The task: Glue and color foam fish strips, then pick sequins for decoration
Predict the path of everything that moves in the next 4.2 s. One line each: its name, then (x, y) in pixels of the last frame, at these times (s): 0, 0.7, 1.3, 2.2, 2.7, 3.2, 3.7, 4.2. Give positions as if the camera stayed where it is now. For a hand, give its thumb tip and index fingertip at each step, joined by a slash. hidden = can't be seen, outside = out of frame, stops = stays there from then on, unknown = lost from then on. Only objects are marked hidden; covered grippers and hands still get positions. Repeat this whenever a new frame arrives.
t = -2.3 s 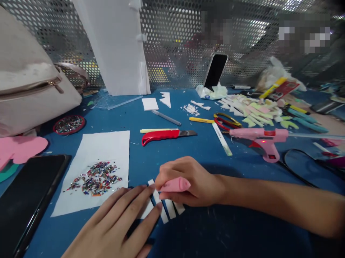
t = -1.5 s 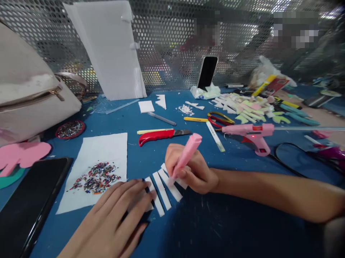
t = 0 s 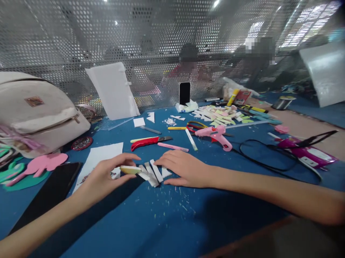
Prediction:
yellow-green foam strip fish: (148, 174) (155, 194) (151, 207) (152, 192) stops
pink hot glue gun: (215, 135) (215, 135) (215, 135) (213, 135) (213, 131) (199, 143) (175, 164) (173, 166)
left hand: (136, 173)/(139, 161) (151, 173)/(147, 169) (148, 179)/(141, 173) (144, 177)/(144, 167) (142, 174)/(138, 173) stops
right hand: (164, 186)/(155, 167) (177, 218)/(166, 220) (170, 233)/(152, 223) (226, 145)/(228, 137) (212, 138)/(217, 143) unknown

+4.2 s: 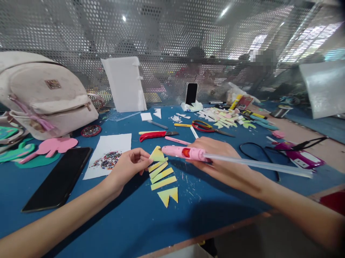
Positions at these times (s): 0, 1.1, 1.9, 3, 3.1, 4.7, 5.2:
yellow-green foam strip fish: (162, 176) (162, 176) (162, 176) (162, 176) (162, 176) (159, 167) (160, 166)
left hand: (157, 160)/(150, 161) (159, 162)/(150, 162) (159, 162)/(151, 162) (155, 161)/(148, 161) (154, 161)/(148, 160) (146, 163)/(151, 165) (145, 162)/(151, 165)

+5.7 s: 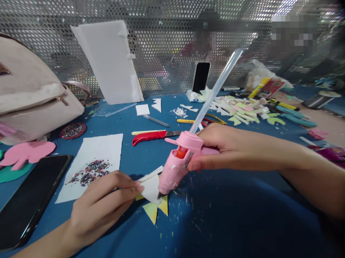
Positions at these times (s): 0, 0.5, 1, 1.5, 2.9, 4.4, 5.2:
yellow-green foam strip fish: (153, 193) (153, 193) (153, 193) (153, 194) (151, 188) (155, 195) (152, 186)
pink hot glue gun: hidden (180, 160) (179, 161) hidden (180, 123) (187, 136) (258, 126)
left hand: (131, 189)/(140, 193) (132, 190)/(140, 191) (134, 190)/(141, 191) (134, 190)/(140, 192) (142, 172)/(137, 176) (136, 186)/(144, 191) (143, 172)/(138, 173)

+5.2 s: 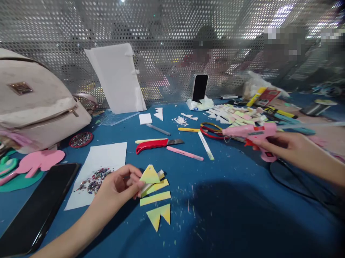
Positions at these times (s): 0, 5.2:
pink hot glue gun: (255, 135) (257, 153)

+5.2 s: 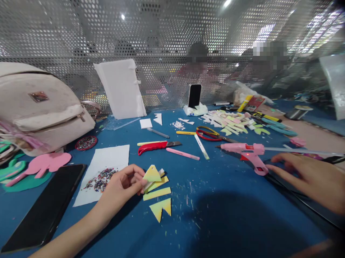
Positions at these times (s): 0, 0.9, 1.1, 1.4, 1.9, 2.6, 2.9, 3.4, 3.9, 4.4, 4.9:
left hand: (150, 178)/(145, 179) (147, 185)/(142, 183) (146, 185)/(142, 184) (147, 188)/(142, 184) stops

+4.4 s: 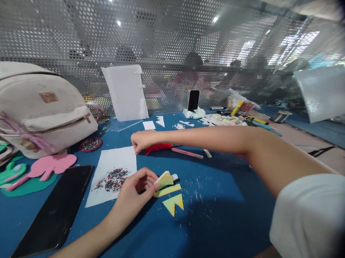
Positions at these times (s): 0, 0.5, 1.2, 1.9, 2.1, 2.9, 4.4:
yellow-green foam strip fish: (169, 190) (168, 190) (169, 189) (171, 185) (173, 184) (173, 184) (174, 187)
left hand: (163, 183)/(158, 185) (163, 183)/(157, 184) (161, 182)/(158, 179) (166, 174)/(159, 178) (163, 174)/(159, 181) (164, 178)/(159, 183) (161, 183)/(165, 184)
right hand: (138, 154)/(138, 151) (143, 145)/(140, 145) (152, 143)/(150, 145) (175, 164)/(176, 165) (177, 168)/(178, 169) (178, 166)/(176, 169) (181, 158)/(182, 160)

